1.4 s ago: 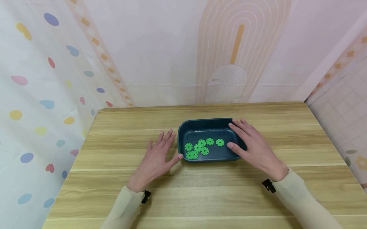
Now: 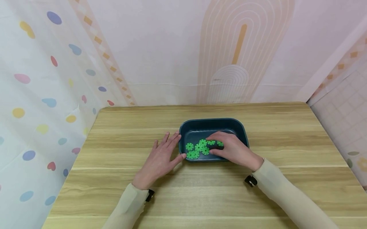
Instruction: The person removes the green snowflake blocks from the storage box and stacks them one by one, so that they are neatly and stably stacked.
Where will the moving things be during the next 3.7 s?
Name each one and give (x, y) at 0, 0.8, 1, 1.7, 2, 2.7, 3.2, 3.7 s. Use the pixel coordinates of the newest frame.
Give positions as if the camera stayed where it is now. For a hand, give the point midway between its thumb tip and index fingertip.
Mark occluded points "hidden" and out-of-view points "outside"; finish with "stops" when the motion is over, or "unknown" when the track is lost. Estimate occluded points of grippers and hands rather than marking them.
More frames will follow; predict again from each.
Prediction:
green snowflake block: (206, 151) (206, 151) (206, 151) (206, 151) (205, 150) (207, 145) (212, 144) (221, 143)
right hand: (199, 146) (196, 148) (195, 149) (195, 151) (195, 151) (196, 146) (201, 145) (211, 143)

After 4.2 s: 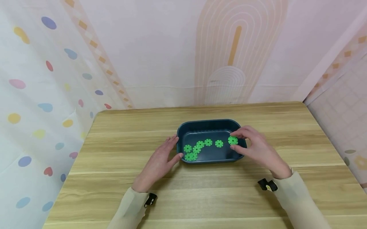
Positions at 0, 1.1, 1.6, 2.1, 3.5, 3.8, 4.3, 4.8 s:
green snowflake block: (233, 141) (259, 135) (259, 137) (258, 141) (261, 143) stops
right hand: (222, 142) (247, 135) (248, 138) (247, 141) (250, 143) (250, 143) (252, 140) (245, 134)

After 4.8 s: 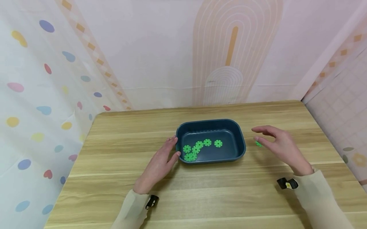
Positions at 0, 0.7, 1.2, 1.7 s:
right hand: (244, 133) (223, 137) (207, 141) (198, 139)

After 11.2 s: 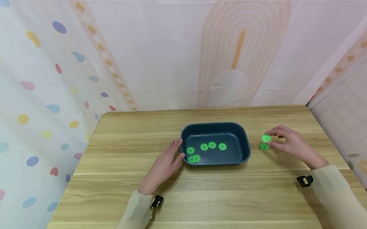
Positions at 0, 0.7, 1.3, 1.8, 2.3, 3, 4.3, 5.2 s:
green snowflake block: (267, 138) (265, 144) stops
right hand: (257, 139) (256, 144) (255, 146) (254, 146) (254, 146) (255, 146) (254, 146) (248, 135)

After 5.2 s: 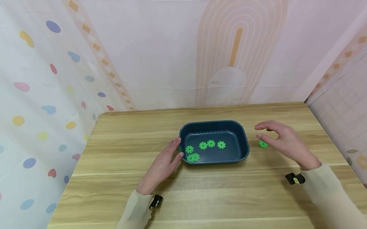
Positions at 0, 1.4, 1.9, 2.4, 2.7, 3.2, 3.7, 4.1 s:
right hand: (246, 133) (195, 147) (187, 148) (183, 151) (182, 152) (182, 156) stops

